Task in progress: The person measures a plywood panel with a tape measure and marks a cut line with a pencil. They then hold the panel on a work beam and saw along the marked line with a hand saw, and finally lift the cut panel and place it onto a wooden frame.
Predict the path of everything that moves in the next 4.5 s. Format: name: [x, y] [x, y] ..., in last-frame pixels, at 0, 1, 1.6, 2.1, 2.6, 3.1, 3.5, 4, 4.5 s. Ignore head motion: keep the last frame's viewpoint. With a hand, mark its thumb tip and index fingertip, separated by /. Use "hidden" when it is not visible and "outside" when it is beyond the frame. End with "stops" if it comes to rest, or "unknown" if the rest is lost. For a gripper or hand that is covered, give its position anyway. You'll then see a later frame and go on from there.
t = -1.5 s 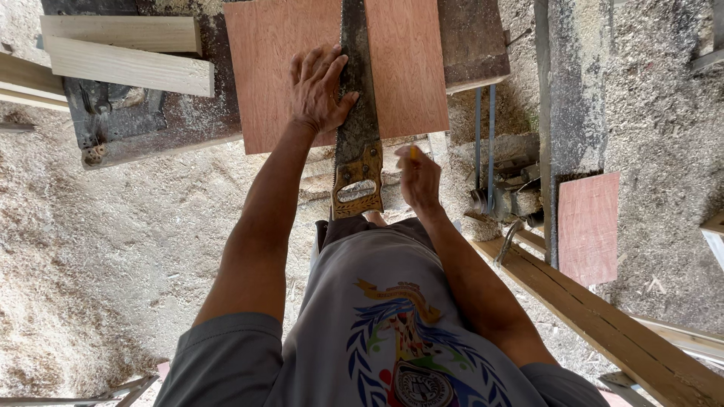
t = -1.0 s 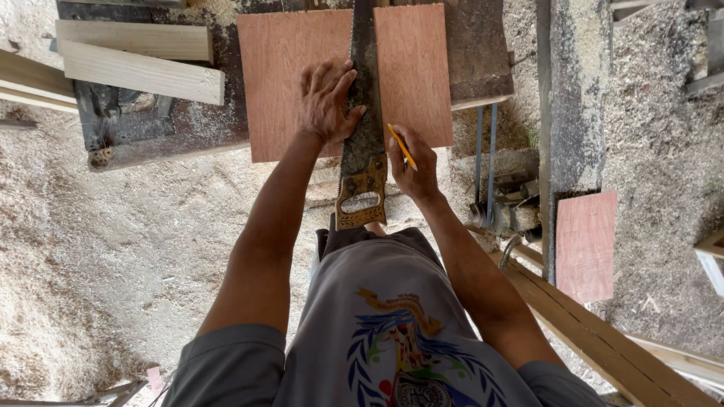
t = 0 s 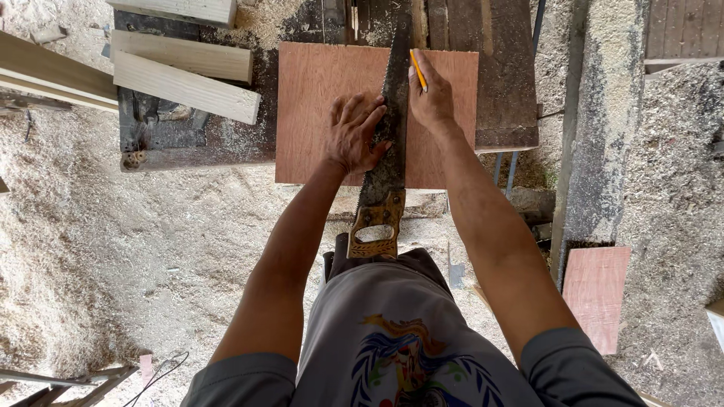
reddish plywood panel: [376, 115] [376, 115] [376, 115] [374, 114] [311, 206] [158, 356] outside outside outside
hand saw with wooden handle: [388, 158] [383, 156] [386, 149] [493, 161] [453, 208] [136, 379] outside outside outside
orange pencil: [419, 71] [416, 193] [404, 206] [506, 227] [504, 295] [264, 364] outside outside outside
left hand: [388, 144]/[381, 105] [385, 138]/[380, 101] [387, 125]/[384, 91] [382, 155]/[392, 165] [343, 248]/[357, 252] [234, 321]/[242, 317] [168, 374]/[177, 366] [114, 382]/[121, 372] [13, 323]/[21, 319]
right hand: [407, 60]/[413, 34] [408, 192]/[407, 178] [386, 216]/[383, 217] [472, 236]/[476, 228] [466, 286]/[476, 280] [252, 392]/[255, 363] outside outside outside

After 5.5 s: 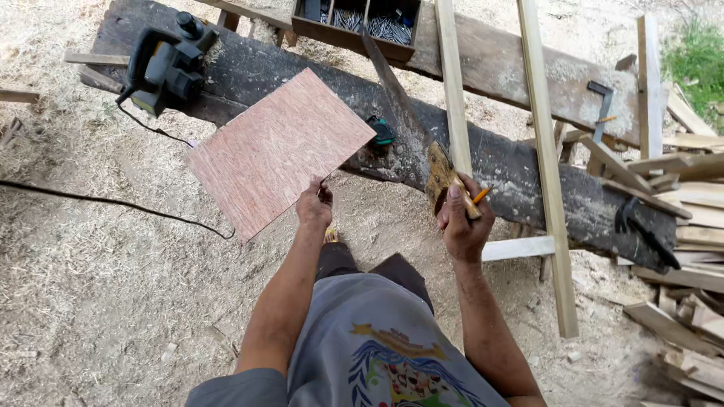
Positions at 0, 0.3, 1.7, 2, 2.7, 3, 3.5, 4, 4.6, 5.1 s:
reddish plywood panel: [279, 153] [299, 116] [304, 11] [304, 11] [309, 67] [318, 58] [319, 78] [319, 78] [344, 82] [365, 72]
hand saw with wooden handle: [412, 124] [406, 82] outside outside [353, 39] [371, 34] [352, 12] outside [364, 42] [376, 51]
orange pencil: [480, 197] [477, 129] [423, 26] [394, 1] [438, 48] [457, 44] [448, 38] [456, 0] [444, 53] [453, 57]
black and teal tape measure: [381, 132] [381, 132] [381, 132] [381, 132] [381, 132] [381, 132] [363, 85] outside stops
wooden compartment box of nails: [356, 20] [356, 20] outside outside outside stops
left hand: [314, 171]/[318, 171] [322, 142]/[328, 144] [343, 58]/[350, 65] [274, 22]/[272, 27] [312, 118]/[267, 105] [330, 94]/[293, 72] [374, 90]/[356, 93] outside [325, 96]/[308, 93] [330, 84]/[326, 83]
right hand: [456, 189]/[453, 174] [455, 126]/[450, 116] [401, 31]/[396, 25] [374, 4]/outside [418, 56]/[411, 49] [438, 53]/[430, 46] [426, 43]/[420, 37] [433, 6]/outside [424, 62]/[420, 53] [434, 66]/[429, 58]

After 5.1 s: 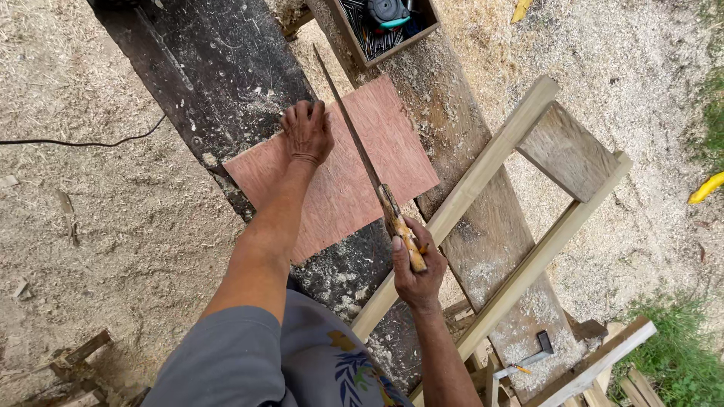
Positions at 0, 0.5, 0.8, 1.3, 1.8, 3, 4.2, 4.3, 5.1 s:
hand saw with wooden handle: [365, 158] [369, 152] [369, 155] [369, 158] [367, 158] [373, 169] [353, 130] [354, 134] [381, 193]
orange pencil: [424, 249] [423, 230] [426, 232] hidden hidden hidden [403, 194] [402, 201] hidden
right hand: [398, 238]/[407, 219] [399, 221]/[409, 202] [402, 223]/[409, 204] [408, 230]/[412, 209] [404, 229]/[409, 206] [408, 237]/[414, 215] [381, 191]/[385, 174] [381, 194]/[387, 176] [411, 256]/[417, 234]

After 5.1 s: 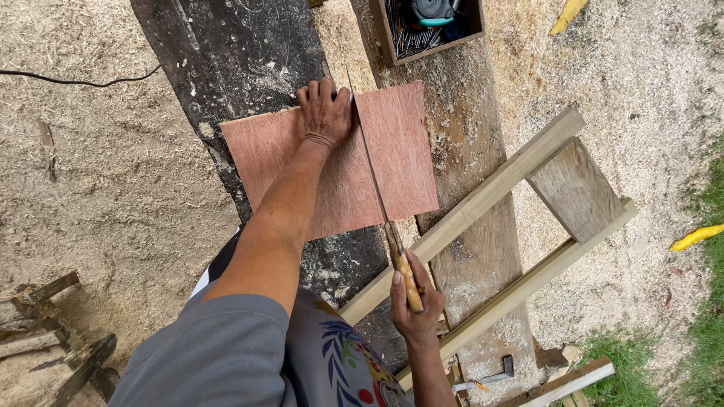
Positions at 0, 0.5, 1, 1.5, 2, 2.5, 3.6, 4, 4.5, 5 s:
reddish plywood panel: [334, 161] [334, 162] [334, 162] [332, 160] [332, 161] [330, 159] [325, 137] stops
hand saw with wooden handle: [380, 198] [382, 208] [385, 212] [381, 206] [378, 195] [371, 175] [363, 129] [382, 221] [379, 215] [377, 210]
left hand: [346, 98]/[345, 97] [350, 100]/[345, 99] [349, 101]/[345, 102] [349, 98]/[343, 100] [347, 99]/[344, 99] [346, 98]/[344, 97] [361, 190]/[345, 102] stops
right hand: [398, 269]/[409, 248] [401, 279]/[411, 259] [404, 289]/[413, 269] [401, 286]/[412, 265] [394, 272]/[405, 253] [387, 252]/[398, 233] [374, 177]/[383, 161] [400, 297]/[410, 275] [395, 293]/[406, 273] [390, 285]/[401, 266]

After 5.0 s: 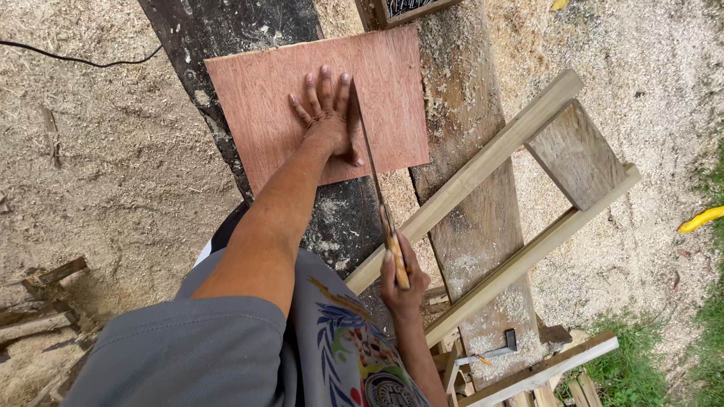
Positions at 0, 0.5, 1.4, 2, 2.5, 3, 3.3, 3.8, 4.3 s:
hand saw with wooden handle: [376, 181] [371, 168] [365, 140] [368, 156] [366, 150] [369, 164] [379, 216] [372, 191] [368, 177]
left hand: [361, 167]/[339, 76] [362, 164]/[339, 73] [338, 143]/[342, 69] [335, 146]/[338, 72] [348, 150]/[337, 71] [357, 155]/[338, 70] stops
right hand: [389, 254]/[400, 236] [385, 237]/[397, 218] [375, 194]/[381, 181] [378, 217]/[390, 201] [377, 209]/[387, 193] [380, 216]/[388, 200] [395, 286]/[406, 269] [385, 248]/[395, 231] [375, 226]/[386, 210]

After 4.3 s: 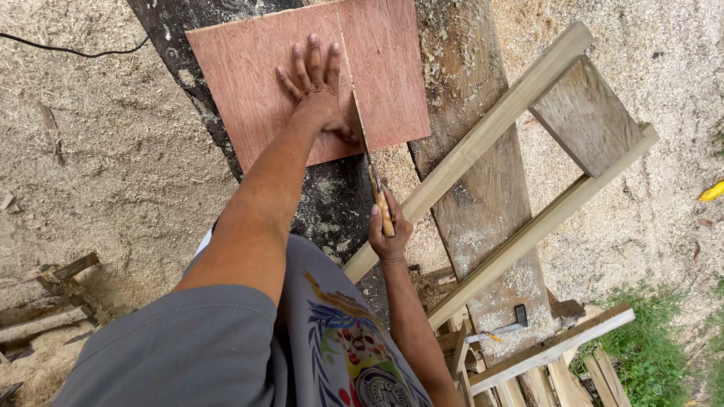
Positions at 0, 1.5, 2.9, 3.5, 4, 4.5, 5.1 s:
reddish plywood panel: [311, 80] [244, 56] [235, 6] stops
hand saw with wooden handle: [368, 156] [410, 126] [403, 135] stops
orange pencil: hidden [331, 185] [282, 70] [279, 115] [284, 44] [276, 79] [274, 79]
black and teal tape measure: hidden outside [268, 86] [246, 139] [253, 180] [297, 145] [300, 142]
left hand: [355, 138]/[328, 46] [223, 121]/[259, 107] [262, 42]/[288, 67] [248, 128]/[257, 130] [245, 150]/[261, 161] [269, 107]/[294, 127] [274, 109]/[299, 123]
right hand: [376, 205]/[387, 188] [312, 195]/[342, 170] [235, 98]/[273, 61] [246, 132]/[262, 129] outside/[254, 18] [247, 56]/[251, 50] [247, 57]/[251, 54]

